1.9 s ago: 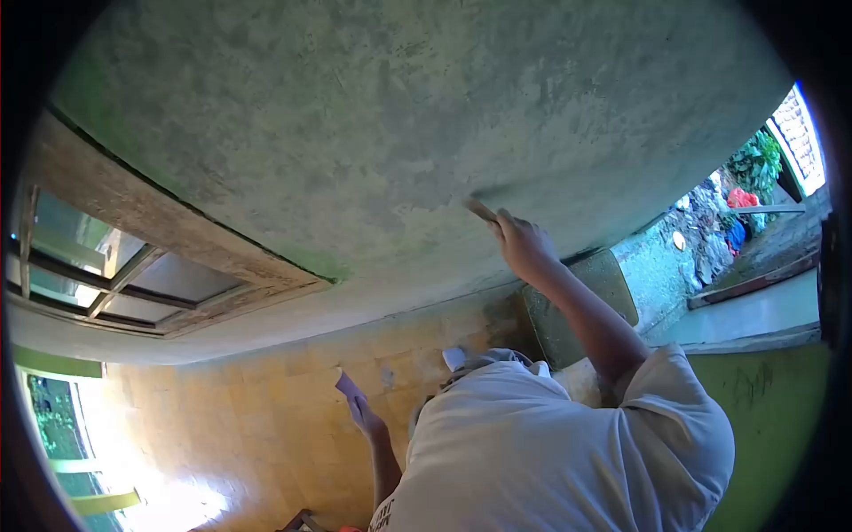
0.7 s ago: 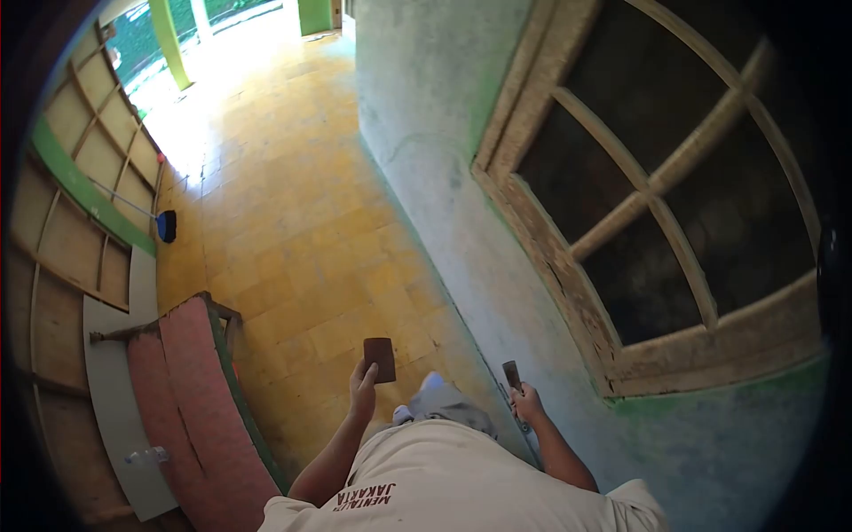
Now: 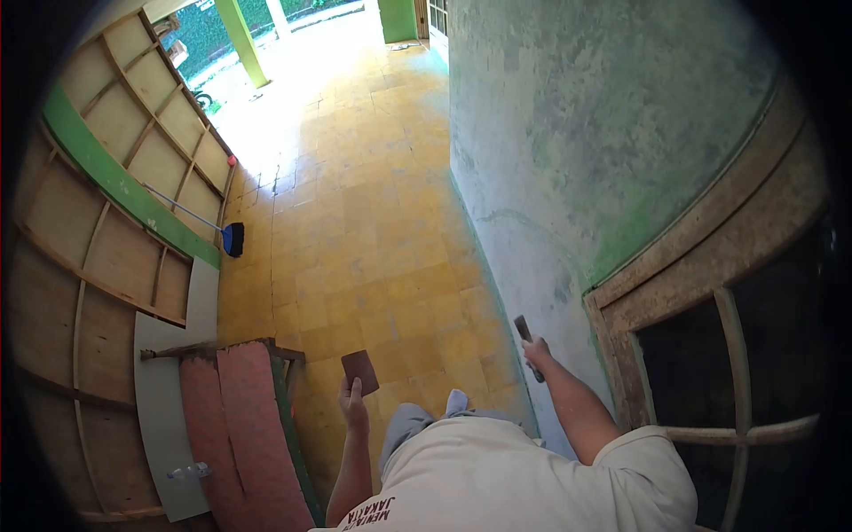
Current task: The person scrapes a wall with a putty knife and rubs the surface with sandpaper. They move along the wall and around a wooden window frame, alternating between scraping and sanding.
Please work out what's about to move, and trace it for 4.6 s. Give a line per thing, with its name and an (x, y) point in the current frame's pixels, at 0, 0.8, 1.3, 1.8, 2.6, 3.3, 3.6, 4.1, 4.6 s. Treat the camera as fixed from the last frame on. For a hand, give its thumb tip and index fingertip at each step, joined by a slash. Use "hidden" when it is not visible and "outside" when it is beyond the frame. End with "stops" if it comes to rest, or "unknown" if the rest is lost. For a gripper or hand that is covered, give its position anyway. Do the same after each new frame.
putty knife with green handle: (528, 343) (529, 297) (502, 256) (502, 169) (497, 69) (497, 58) (499, 50) (492, 53) (467, 86)
sheet of sandpaper: (359, 372) (338, 212) (381, 152) (417, 96) (475, 23) (476, 28) (477, 28) (476, 28) (470, 8)
left hand: (358, 380)/(360, 371) (335, 216)/(338, 213) (377, 154)/(379, 153) (417, 97)/(417, 97) (477, 37)/(479, 24) (481, 42)/(479, 25) (481, 42)/(479, 25) (481, 42)/(479, 26) (481, 21)/(476, 8)
right hand: (523, 344)/(524, 346) (524, 297)/(526, 303) (495, 256)/(498, 263) (498, 165)/(499, 173) (494, 67)/(491, 71) (493, 57)/(490, 60) (494, 49)/(489, 52) (493, 50)/(486, 55) (463, 83)/(464, 87)

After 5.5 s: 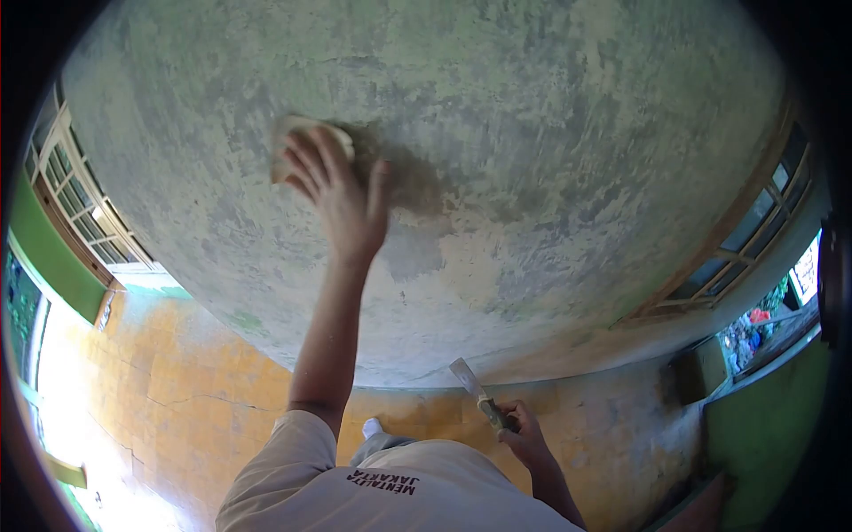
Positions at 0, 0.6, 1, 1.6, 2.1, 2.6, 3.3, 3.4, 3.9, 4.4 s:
putty knife with green handle: (482, 398) (534, 296) (409, 218) (406, 216) (413, 218) (397, 215) (360, 202) (373, 219) (361, 213) (427, 317)
sheet of sandpaper: (309, 149) (319, 237) (292, 227) hidden hidden hidden hidden hidden hidden (297, 231)
left hand: (390, 164)/(318, 129) (368, 255)/(327, 225) (341, 246)/(300, 213) unknown
right hand: (499, 433)/(500, 410) (546, 298)/(553, 280) (431, 240)/(463, 234) (409, 252)/(439, 244) (422, 256)/(453, 246) (395, 257)/(428, 247) (350, 262)/(373, 242) (364, 281)/(378, 259) (352, 274)/(368, 254) (409, 331)/(428, 322)

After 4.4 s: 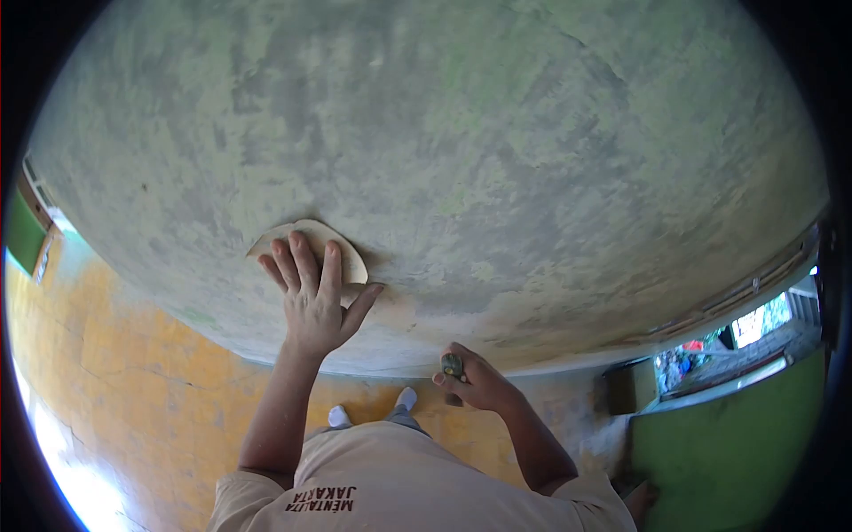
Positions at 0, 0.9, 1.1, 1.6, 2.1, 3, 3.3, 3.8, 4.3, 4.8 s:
putty knife with green handle: (453, 364) (468, 443) (475, 464) (455, 428) (438, 362) (468, 335) (481, 300) (465, 321) (467, 332) (470, 318)
sheet of sandpaper: (310, 253) (314, 257) (312, 265) (257, 225) (257, 232) (251, 236) stops
left hand: (373, 283)/(326, 240) (361, 297)/(328, 246) (343, 303)/(338, 260) (304, 263)/(280, 215) (283, 269)/(284, 232) (270, 275)/(283, 247) (269, 276)/(284, 249) (259, 275)/(280, 254) stops
right hand: (434, 381)/(451, 368) (478, 467)/(468, 454) (476, 477)/(463, 464) (452, 430)/(444, 420) (444, 352)/(424, 366) (465, 326)/(448, 351) (479, 296)/(458, 321) (463, 313)/(447, 338) (462, 323)/(450, 348) (464, 313)/(452, 339)

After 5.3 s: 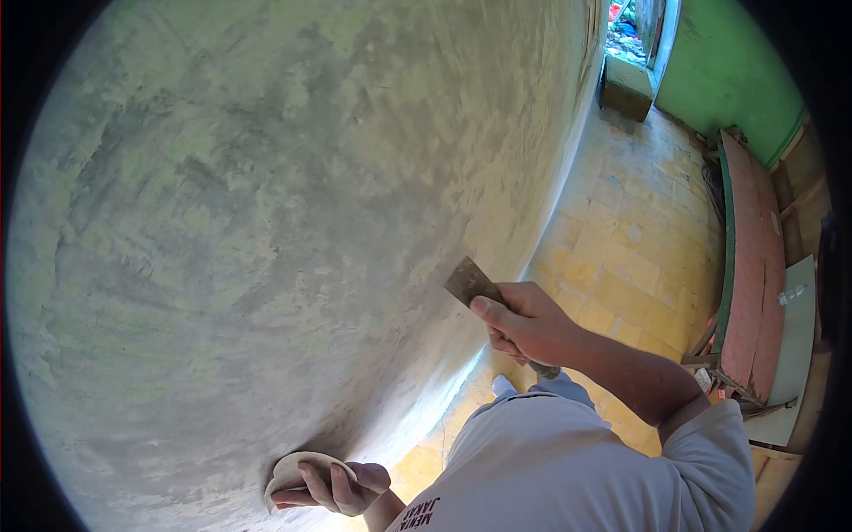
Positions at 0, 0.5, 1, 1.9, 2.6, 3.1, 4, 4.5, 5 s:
putty knife with green handle: (489, 301) (515, 359) (513, 365) (520, 280) (539, 245) (521, 266) (539, 287) (472, 354) (488, 317)
left hand: (342, 473)/(330, 462) (342, 472)/(334, 461) (342, 471)/(333, 460) (331, 446)/(294, 458) (330, 449)/(291, 460) (330, 453)/(294, 457) stops
right hand: (475, 304)/(495, 332) (503, 346)/(506, 358) (542, 412)/(529, 383) (664, 345)/(647, 277) (693, 232)/(659, 201) (667, 256)/(634, 222) (675, 348)/(691, 256) (583, 425)/(607, 345) (610, 381)/(631, 297)

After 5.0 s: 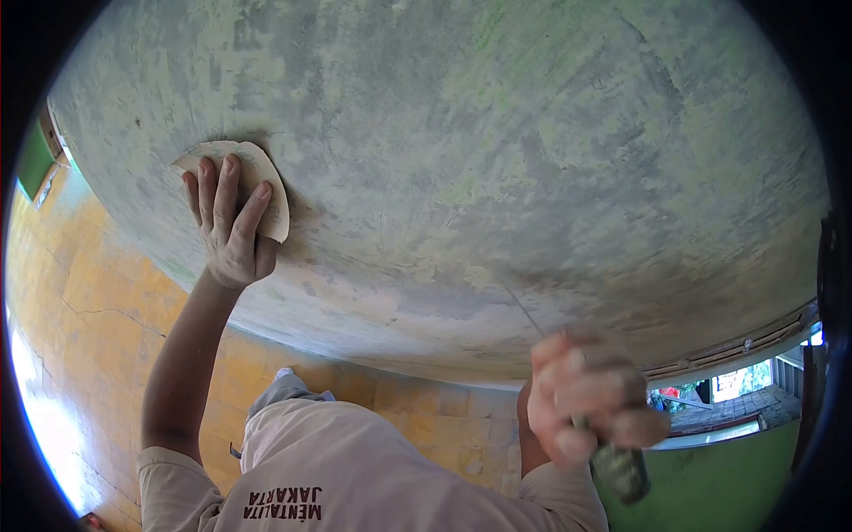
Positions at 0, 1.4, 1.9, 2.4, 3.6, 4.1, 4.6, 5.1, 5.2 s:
putty knife with green handle: (545, 338) (577, 365) (574, 347) (564, 362) (561, 347) (561, 364) (563, 379) (576, 370) (571, 352)
left hand: (254, 223)/(261, 179) (267, 221)/(258, 179) (255, 224)/(262, 181) (271, 229)/(265, 181) stops
right hand: (545, 447)/(598, 422) (610, 471)/(625, 433) (599, 420)/(619, 407) (579, 424)/(601, 415) (589, 417)/(585, 397) (588, 430)/(584, 407) (596, 439)/(592, 420) (607, 443)/(604, 425) (602, 444)/(601, 424)

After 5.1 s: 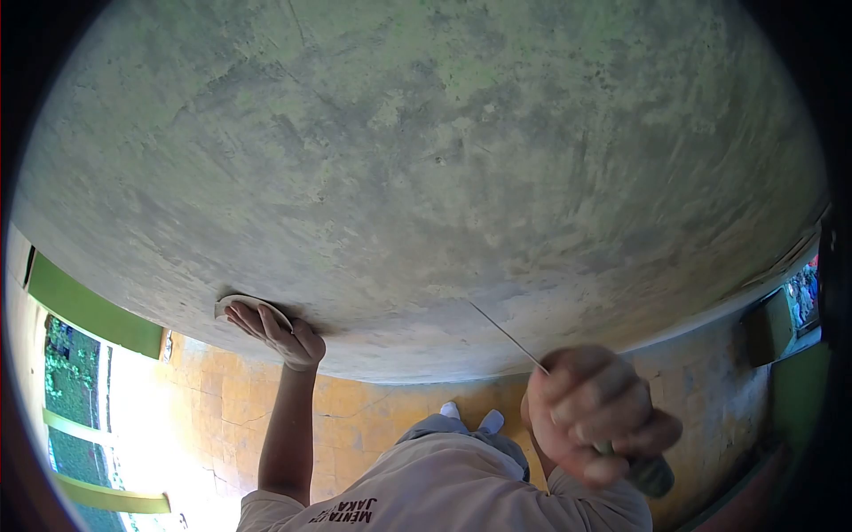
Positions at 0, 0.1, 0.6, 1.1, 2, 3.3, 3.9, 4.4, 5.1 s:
putty knife with green handle: (545, 371) (525, 351) (536, 381) (539, 377) (546, 379) (483, 443) (429, 401) (436, 385) (439, 386)
left hand: (293, 320)/(258, 303) (292, 320)/(257, 303) (293, 321)/(258, 302) (293, 320)/(258, 301) (295, 323)/(260, 303) (298, 333)/(267, 308) (311, 347)/(275, 304) (309, 340)/(275, 302) unknown
right hand: (601, 475)/(619, 438) (587, 478)/(613, 438) (591, 511)/(614, 463) (590, 500)/(614, 451) (587, 455)/(602, 424) (454, 483)/(486, 446) (429, 390)/(424, 392) (445, 354)/(438, 378) (446, 355)/(439, 382)

